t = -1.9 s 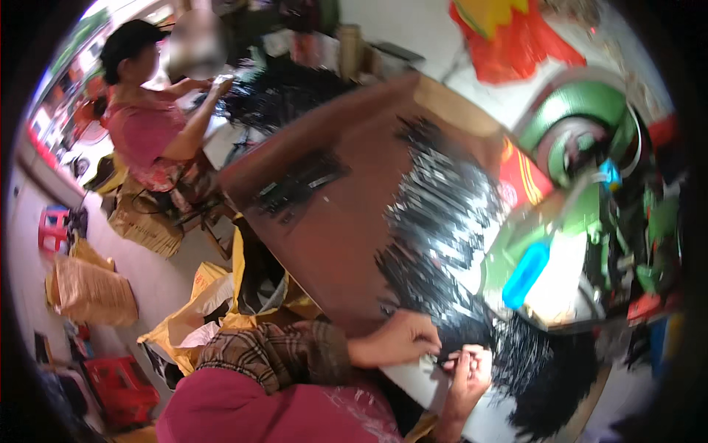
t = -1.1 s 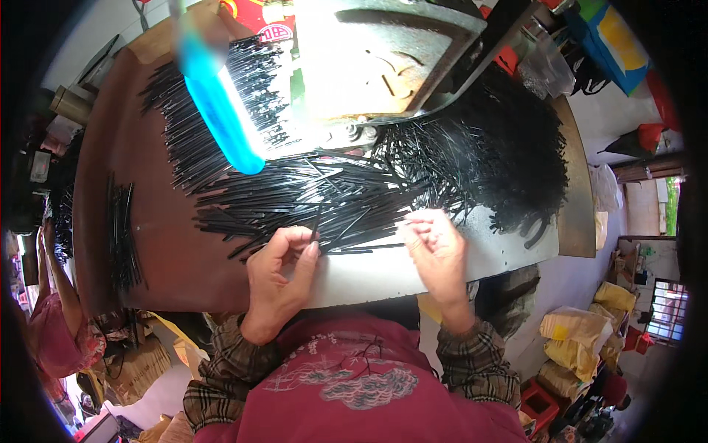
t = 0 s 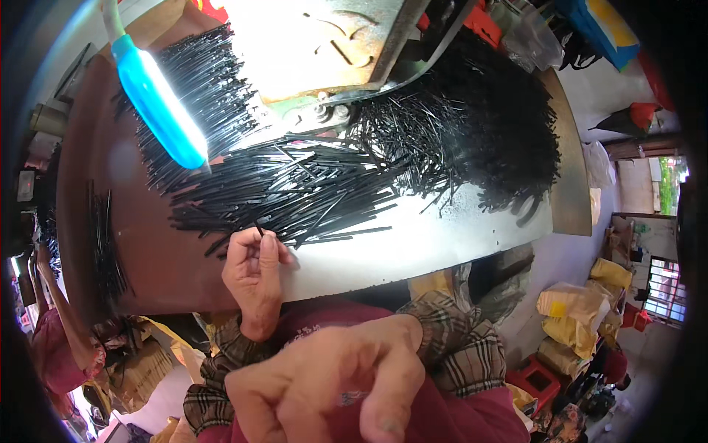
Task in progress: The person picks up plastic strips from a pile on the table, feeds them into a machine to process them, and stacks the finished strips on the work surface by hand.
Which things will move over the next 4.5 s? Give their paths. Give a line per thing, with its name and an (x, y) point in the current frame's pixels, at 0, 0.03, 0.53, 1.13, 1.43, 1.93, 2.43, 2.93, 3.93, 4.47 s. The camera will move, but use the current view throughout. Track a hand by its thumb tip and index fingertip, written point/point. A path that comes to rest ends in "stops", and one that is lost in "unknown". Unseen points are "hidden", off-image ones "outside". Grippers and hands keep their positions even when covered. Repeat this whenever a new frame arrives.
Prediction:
black plastic strip: (260, 229) (261, 230) (275, 216) (275, 217) (272, 216) (273, 215) (270, 223) stops
left hand: (271, 238)/(273, 237) (272, 237)/(273, 237) (289, 243)/(280, 234) (285, 237)/(280, 235) (283, 237)/(280, 234) stops
right hand: (418, 436)/outside (389, 436)/outside (346, 194)/(340, 264) (416, 281)/(381, 369) outside (463, 441)/outside outside outside outside outside

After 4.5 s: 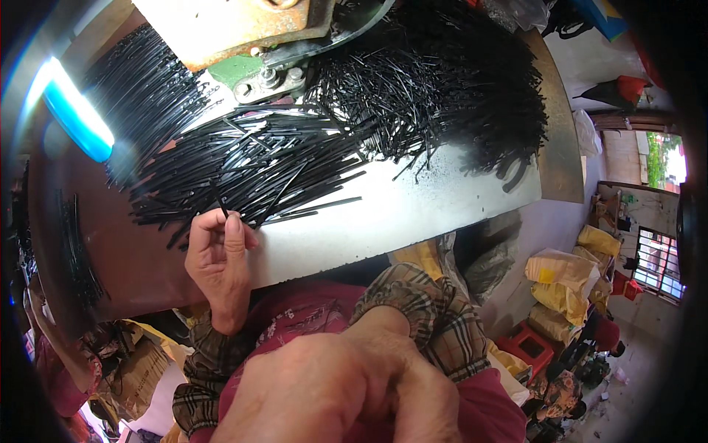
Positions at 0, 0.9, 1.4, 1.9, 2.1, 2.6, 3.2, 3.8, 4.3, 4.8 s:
black plastic strip: (223, 207) (233, 211) (248, 201) (269, 180) (285, 166) (277, 109) (258, 107) (259, 104) (260, 80) (267, 78)
short black plastic strip: hidden hidden hidden hidden (395, 99) (291, 108) (272, 99) (275, 98) (288, 71) hidden
left hand: (235, 221)/(232, 214) (235, 226)/(231, 211) (241, 220)/(243, 204) (255, 202)/(261, 186) (263, 184)/(270, 169) (271, 122)/(276, 126) (248, 124)/(245, 108) (247, 121)/(246, 106) (248, 97)/(250, 81) (254, 108)/(255, 83)
right hand: outside (417, 117)/(420, 132) (391, 53)/(390, 50) (434, 73)/(439, 74) (433, 112)/(441, 109) (303, 119)/(297, 116) (283, 110)/(277, 100) (290, 108)/(283, 101) (292, 87)/(288, 83) (296, 88)/(289, 82)

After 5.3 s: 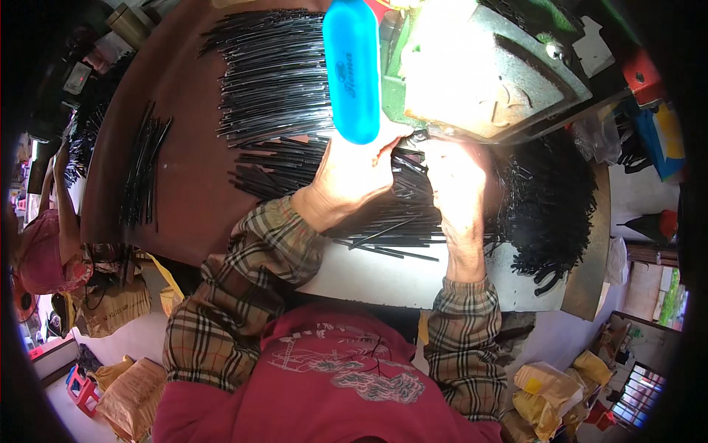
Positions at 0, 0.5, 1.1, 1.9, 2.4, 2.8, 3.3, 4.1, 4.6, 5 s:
black plastic strip: (414, 133) (414, 134) (413, 134) (420, 158) (422, 182) (398, 195) hidden hidden (401, 143) (408, 143)
short black plastic strip: hidden hidden hidden (429, 169) (419, 193) (413, 210) (434, 208) (446, 185) (448, 179) (449, 177)
left hand: (384, 152)/(410, 126) (389, 145)/(412, 130) (384, 148)/(406, 130) (410, 164)/(412, 150) (420, 199)/(415, 196) (399, 188)/(393, 184) (370, 162)/(366, 159) (366, 142)/(376, 125) (390, 145)/(392, 138) (398, 145)/(399, 142)
right hand: (434, 157)/(426, 152) (438, 154)/(428, 150) (438, 156)/(425, 152) (427, 192)/(435, 164) (438, 181)/(433, 183) (395, 215)/(392, 211) (396, 209)/(396, 203) (413, 183)/(402, 174) (418, 174)/(410, 160) (421, 170)/(414, 155)

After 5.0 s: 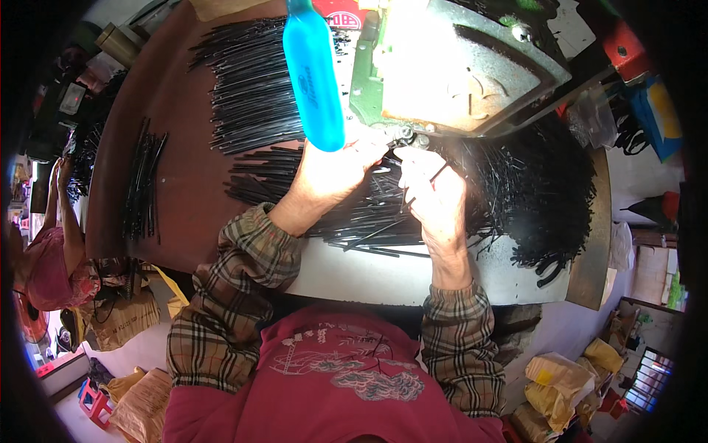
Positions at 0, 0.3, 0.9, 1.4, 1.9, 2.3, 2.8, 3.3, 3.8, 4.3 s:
black plastic strip: (395, 142) (395, 142) (401, 134) (405, 135) (408, 135) (386, 143) (398, 145) (400, 144) (398, 138) (358, 142)
short black plastic strip: (438, 173) (440, 170) (408, 187) (416, 195) (418, 196) (425, 181) (415, 153) (417, 151) hidden hidden
left hand: (385, 145)/(386, 142) (391, 149)/(388, 145) (381, 147)/(393, 130) (381, 171)/(396, 136) (381, 171)/(398, 134) (359, 151)/(362, 139) (384, 138)/(376, 141) (383, 144)/(377, 146) (387, 134)/(386, 137) (380, 119)/(377, 131)
right hand: (410, 168)/(402, 154) (413, 164)/(405, 149) (417, 157)/(410, 143) (423, 155)/(411, 145) (426, 154)/(412, 148) (438, 148)/(427, 149) (433, 149)/(423, 149) (435, 148)/(426, 148) (440, 142)/(435, 138) (439, 139)/(437, 131)

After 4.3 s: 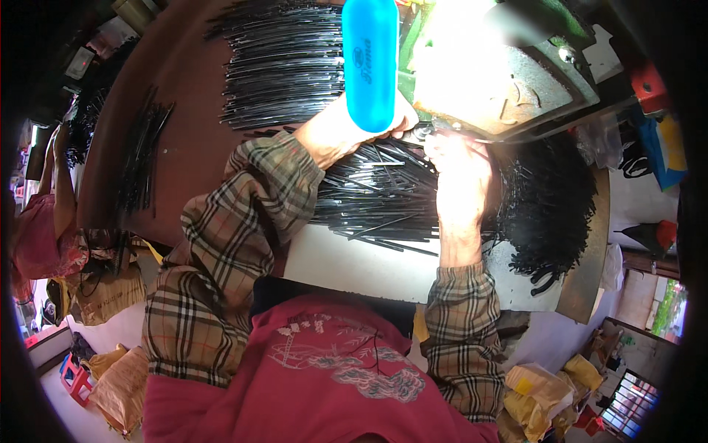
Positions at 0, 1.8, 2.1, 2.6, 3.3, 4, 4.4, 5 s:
black plastic strip: (387, 135) (367, 211) (371, 217) (377, 190) (395, 187) (387, 190) (387, 169) (401, 168)
thin black plastic strip: hidden (461, 205) (431, 161) (397, 222) (406, 223) (408, 226) (403, 218) (396, 205)
left hand: (413, 117)/(407, 128) (390, 195)/(392, 178) (412, 168)/(409, 151) (413, 167)/(413, 145) (432, 156)/(435, 146) (409, 176)/(416, 166) (383, 195)/(380, 197) (400, 187)/(399, 191)
right hand: (460, 145)/(458, 137) (485, 209)/(483, 199) (440, 174)/(439, 162) (420, 159)/(416, 157) (435, 149)/(425, 145) (443, 152)/(431, 147) (445, 149)/(433, 149) (437, 148)/(427, 146)

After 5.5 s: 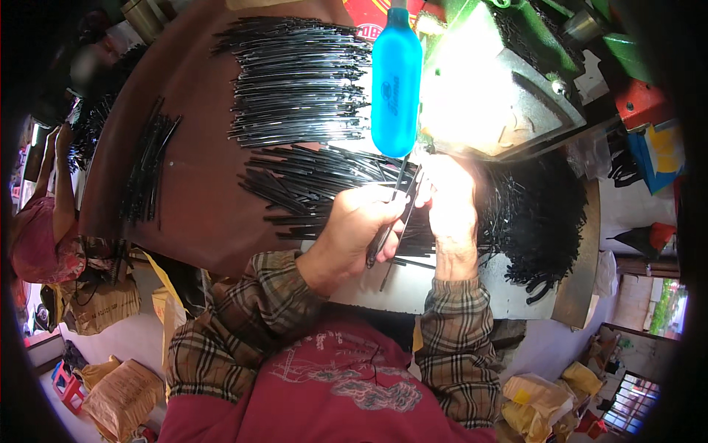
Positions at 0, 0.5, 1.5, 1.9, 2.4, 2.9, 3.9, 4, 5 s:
black plastic strip: hidden hidden (374, 254) (386, 255) (375, 248) (399, 252) (388, 234) (387, 227) (441, 200)
left hand: (402, 204)/(409, 208) (403, 203)/(410, 205) (209, 195)/(208, 179) (369, 257)/(371, 243) (358, 241)/(360, 234) (375, 257)/(387, 249) (367, 238)/(373, 230) (368, 233)/(374, 225) (446, 218)/(448, 211)
right hand: (436, 164)/(425, 165) (435, 165)/(422, 163) (397, 255)/(403, 248) (401, 255)/(406, 248) (399, 253)/(410, 245) (436, 265)/(442, 256) (505, 199)/(509, 197) (509, 191)/(512, 189) (493, 202)/(456, 198)

